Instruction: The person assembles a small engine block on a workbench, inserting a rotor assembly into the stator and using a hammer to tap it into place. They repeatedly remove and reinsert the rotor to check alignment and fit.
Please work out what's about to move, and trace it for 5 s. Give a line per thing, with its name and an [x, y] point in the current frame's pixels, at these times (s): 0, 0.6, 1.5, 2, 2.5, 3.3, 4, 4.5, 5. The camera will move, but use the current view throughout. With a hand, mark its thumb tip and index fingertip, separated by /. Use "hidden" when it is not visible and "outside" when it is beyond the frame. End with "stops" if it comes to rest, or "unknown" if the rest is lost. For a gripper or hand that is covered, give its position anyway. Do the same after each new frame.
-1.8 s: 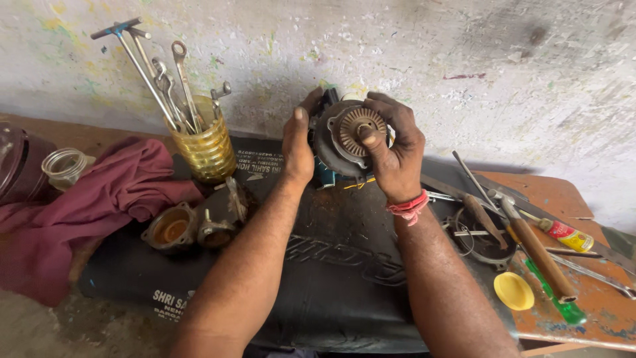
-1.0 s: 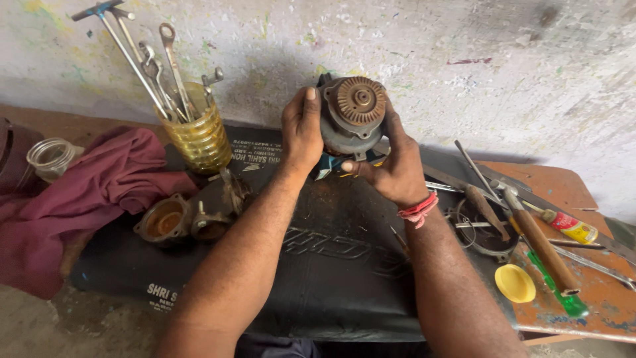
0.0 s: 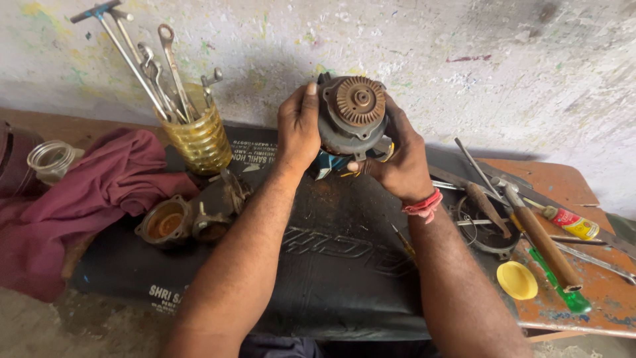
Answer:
left hand: [311, 88]/[329, 89] [308, 90]/[326, 88] [299, 92]/[305, 76] [343, 149]/[323, 81] [343, 128]/[308, 62] [361, 127]/[337, 71] [345, 133]/[326, 82] stops
right hand: [347, 169]/[379, 91] [368, 167]/[381, 96] [382, 128]/[387, 107] [371, 141]/[374, 105] [385, 124]/[381, 90] [396, 116]/[387, 91] [379, 125]/[375, 100] [379, 125]/[373, 101] [374, 129]/[373, 104]

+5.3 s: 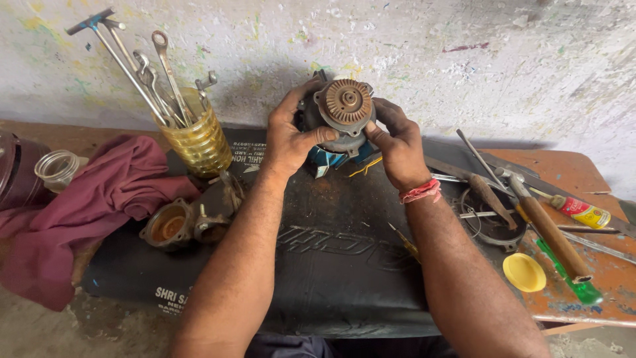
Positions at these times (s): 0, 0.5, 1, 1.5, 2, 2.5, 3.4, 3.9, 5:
rotor assembly with grey end cover and brass impeller: [345, 111] [342, 110] [359, 153] [382, 218] [386, 220] [386, 219] [394, 222] [391, 228] [383, 226]
blue finned motor stator housing: [333, 154] [330, 149] [345, 125] [373, 173] [386, 177] [386, 174] [389, 179] [384, 177] [381, 179]
left hand: [341, 136]/[322, 85] [305, 96]/[315, 86] [330, 133]/[327, 111] [369, 214]/[358, 168] [367, 221]/[365, 172] [360, 223]/[360, 172] [376, 221]/[380, 133] [377, 205]/[376, 132] [371, 220]/[374, 132]
right hand: [367, 127]/[367, 102] [379, 110]/[369, 108] [379, 165]/[378, 139] [402, 252]/[402, 182] [401, 254]/[406, 185] [402, 255]/[409, 186] [379, 273]/[427, 181] [381, 270]/[442, 187] [355, 245]/[409, 212]

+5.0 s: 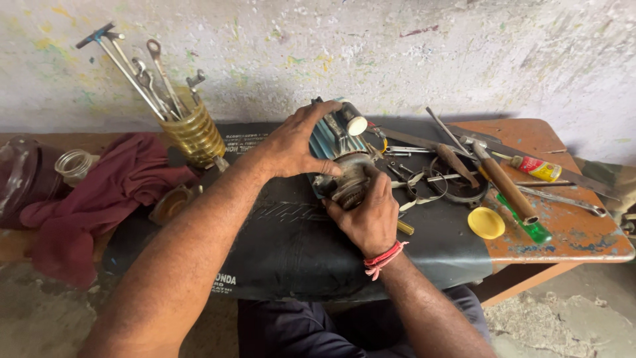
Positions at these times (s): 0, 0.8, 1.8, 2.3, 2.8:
rotor assembly with grey end cover and brass impeller: [348, 182] [353, 184] [328, 196] stops
blue finned motor stator housing: [335, 136] [339, 133] [313, 140] stops
left hand: [337, 178]/[335, 104] [343, 163]/[335, 103] [305, 158]/[274, 132] stops
right hand: [327, 201]/[369, 168] [332, 202]/[376, 169] [316, 222]/[340, 183] [323, 227]/[346, 189] [318, 230]/[344, 191]

